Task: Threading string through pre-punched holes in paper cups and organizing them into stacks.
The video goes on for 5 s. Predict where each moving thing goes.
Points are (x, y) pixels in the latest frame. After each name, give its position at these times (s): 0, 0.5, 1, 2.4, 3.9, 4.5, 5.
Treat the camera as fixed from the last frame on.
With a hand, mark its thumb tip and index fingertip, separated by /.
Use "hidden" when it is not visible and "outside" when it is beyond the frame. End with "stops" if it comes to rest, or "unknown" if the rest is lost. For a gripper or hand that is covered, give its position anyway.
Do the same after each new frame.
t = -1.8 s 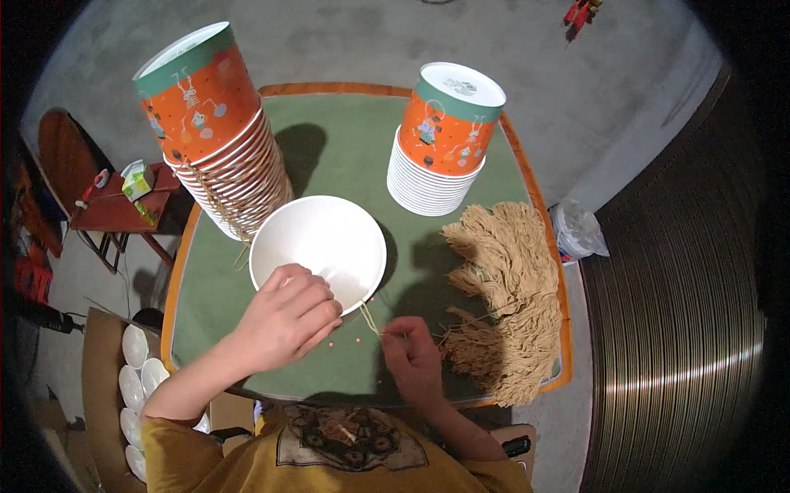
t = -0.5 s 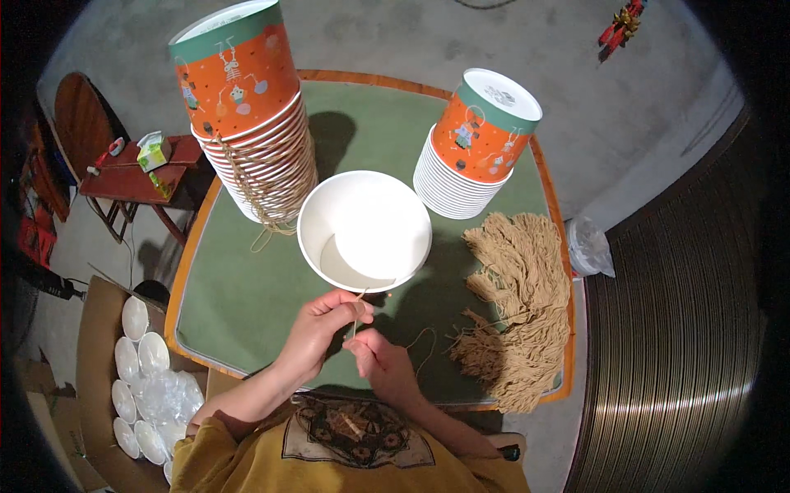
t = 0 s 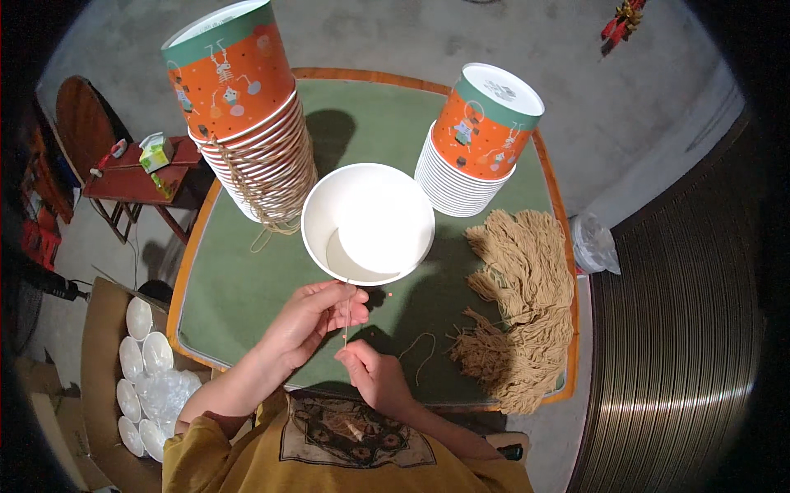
orange printed paper cup: (368, 224) (366, 223) (366, 217) (353, 253) (341, 252) stops
tan twine string: (346, 333) (344, 331) (427, 321) (403, 297) (360, 275) (379, 274) (381, 273)
left hand: (349, 291)/(362, 298) (352, 306)/(367, 304) (397, 293)/(387, 261) (398, 316)/(393, 293) (338, 279)/(353, 262) (343, 276)/(357, 249) (345, 281)/(364, 252)
right hand: (343, 355)/(340, 355) (346, 368)/(346, 363) (531, 352)/(506, 338) (411, 314)/(411, 297) (374, 301)/(379, 302) (386, 286)/(395, 276) (386, 285)/(396, 273)

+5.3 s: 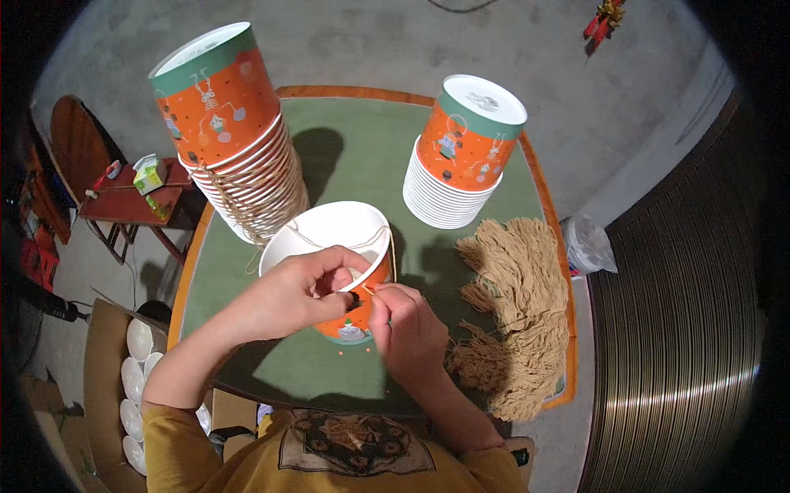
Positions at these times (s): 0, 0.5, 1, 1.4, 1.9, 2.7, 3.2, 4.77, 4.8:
orange printed paper cup: (336, 271) (337, 274) (355, 286) (331, 291) stops
tan twine string: (374, 288) (392, 282) (413, 292) (415, 291) (416, 268) (418, 299) (377, 316) (392, 331) (400, 331)
left hand: (350, 303)/(363, 280) (381, 297)/(380, 288) (413, 305)/(415, 305) (415, 305)/(414, 308) (419, 309)/(421, 315) (410, 309)/(411, 316) (367, 327)/(364, 329) (362, 349)/(388, 330) (362, 353)/(394, 334)
right hand: (372, 304)/(386, 290) (396, 320)/(406, 306) (428, 315)/(429, 296) (428, 292)/(420, 282) (439, 288)/(438, 278) (414, 324)/(422, 319) (369, 341)/(380, 338) (406, 344)/(407, 330) (406, 344)/(408, 329)

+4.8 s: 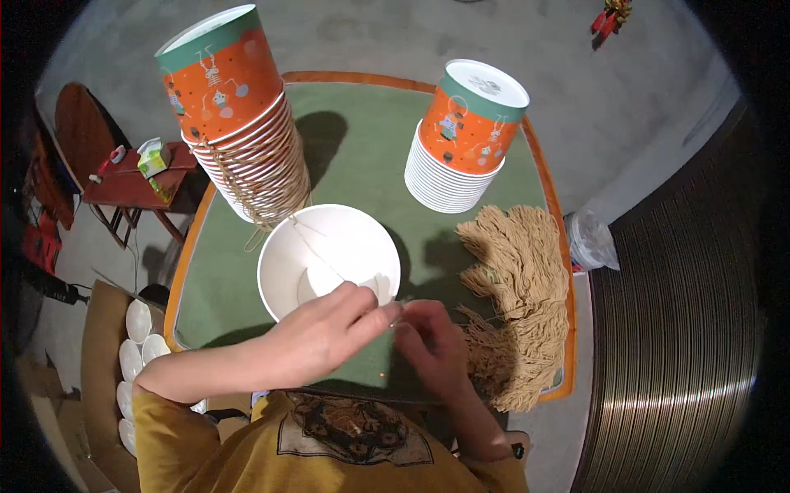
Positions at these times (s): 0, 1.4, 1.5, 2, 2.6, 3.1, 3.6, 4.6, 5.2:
tan twine string: (395, 311) (380, 326) (378, 326) (373, 322) (366, 325) (368, 324) (374, 323) stops
left hand: (355, 332)/(387, 312) (365, 330)/(364, 319) (364, 331)/(364, 321) (361, 331)/(372, 318) (353, 328)/(353, 321) (358, 328)/(361, 309) (363, 323)/(367, 295) (366, 326)/(370, 298) (366, 326)/(373, 306)
right hand: (400, 325)/(403, 310) (379, 333)/(389, 318) (375, 337)/(386, 319) (379, 331)/(386, 323) (368, 336)/(372, 331) (372, 331)/(378, 324) (384, 327)/(391, 317) (378, 332)/(388, 323) (387, 325)/(392, 318)

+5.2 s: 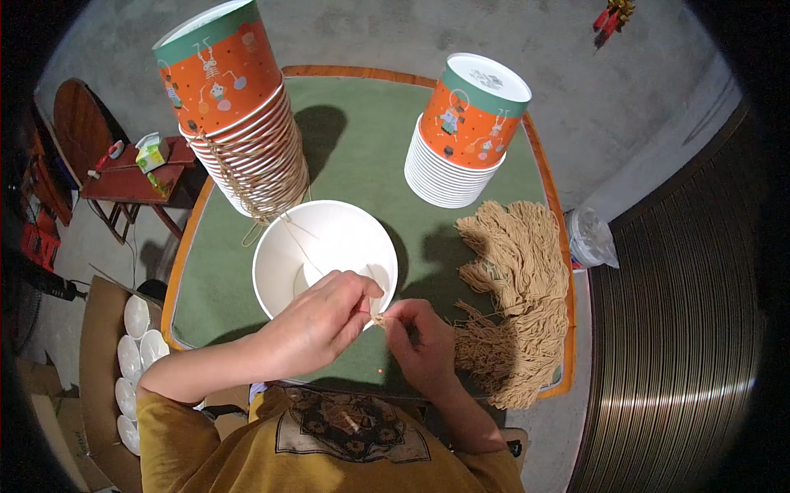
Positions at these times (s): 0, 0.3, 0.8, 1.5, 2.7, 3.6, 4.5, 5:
orange printed paper cup: (325, 264) (325, 264) (325, 264) (324, 264) (336, 201) (340, 203) (349, 198) (368, 211)
tan twine string: (377, 318) (375, 323) (373, 329) (377, 325) (358, 276) (368, 246) (375, 233) (404, 160)
left hand: (365, 322)/(372, 302) (361, 322)/(365, 312) (356, 323)/(359, 314) (363, 320)/(359, 311) (309, 266)/(302, 255) (334, 273)/(340, 274) (312, 257)/(315, 254) (308, 280)/(314, 209)
right hand: (386, 320)/(390, 313) (385, 329)/(390, 322) (377, 340)/(382, 334) (374, 334)/(386, 325) (361, 297)/(362, 281) (344, 297)/(348, 284) (370, 289)/(356, 264) (452, 196)/(452, 194)

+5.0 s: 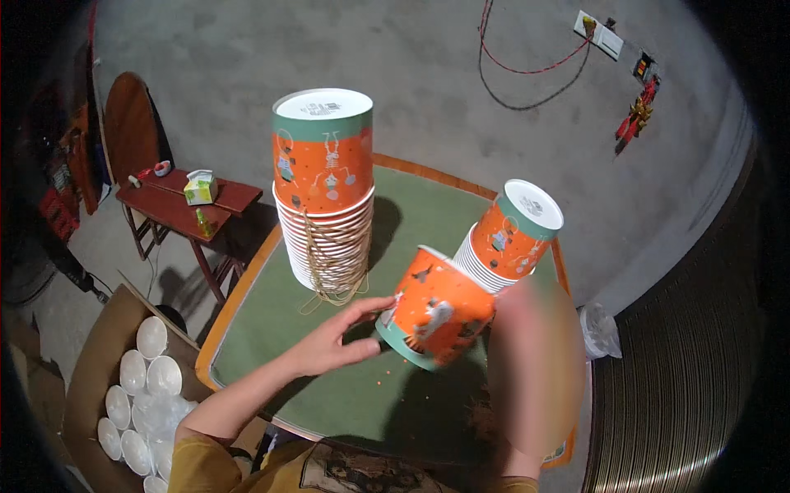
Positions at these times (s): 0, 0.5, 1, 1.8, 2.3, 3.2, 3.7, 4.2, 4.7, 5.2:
orange printed paper cup: (434, 308) (379, 243) (312, 84) (317, 111) (322, 134) (326, 146) stops
tan twine string: (463, 269) (415, 136) (388, 150) (357, 167) (340, 208) (325, 226) stops
orange printed paper cup: (515, 230) (515, 230) (515, 230) (515, 230) (515, 230) (519, 233) (527, 201) (527, 288) (423, 317) (412, 325)
left hand: (377, 355)/(388, 299) (306, 364)/(182, 185) (233, 188)/(176, 19) (297, 99)/(247, 36) (293, 118)/(273, 52) (396, 318)/(404, 292) (479, 295)/(487, 256) (458, 356)/(473, 326) (402, 366)/(426, 350) (388, 383)/(418, 367)
right hand: (497, 301)/(496, 300) (504, 207)/(512, 222) (430, 92)/(444, 109) (407, 117)/(398, 111) (373, 156)/(378, 150) (517, 221)/(530, 211) (544, 182)/(556, 178) (569, 325)/(573, 316) (551, 359)/(559, 364) (549, 348)/(552, 351)

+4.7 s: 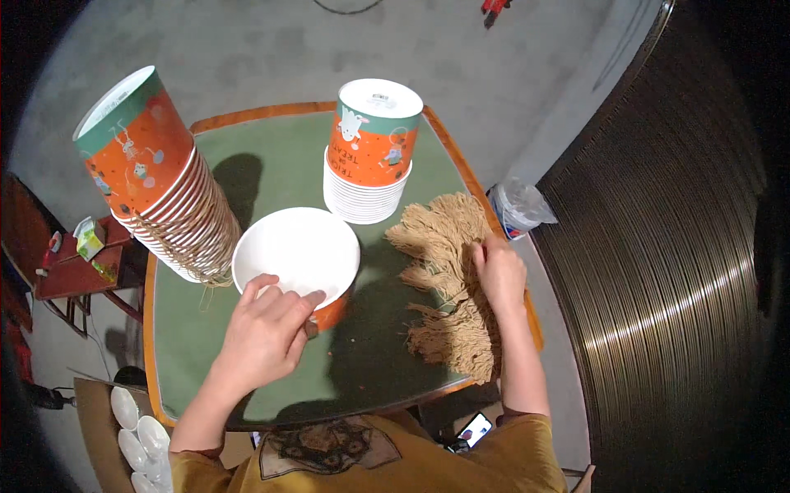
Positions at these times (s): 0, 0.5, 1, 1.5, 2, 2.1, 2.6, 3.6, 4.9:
orange printed paper cup: (299, 265) (294, 278) (292, 272) (289, 274) (291, 272) (287, 273) (277, 272) (281, 270) (277, 286)
tan twine string: hidden hidden (409, 310) (366, 353) (303, 346) (329, 338) (335, 327) (339, 332) (344, 374)
left hand: (302, 326)/(316, 299) (299, 348)/(318, 320) (297, 342)/(314, 314) (301, 341)/(315, 310) (306, 338)/(308, 302) (319, 337)/(323, 307) (293, 312)/(300, 286) (302, 314)/(308, 282) (323, 321)/(318, 314)
right hand: (474, 251)/(485, 253) (464, 243)/(468, 245) (429, 314)/(422, 305) (359, 358)/(359, 351) (303, 368)/(302, 361) (340, 340)/(342, 334) (340, 310)/(342, 305) (341, 305)/(344, 301) (343, 325)/(349, 320)

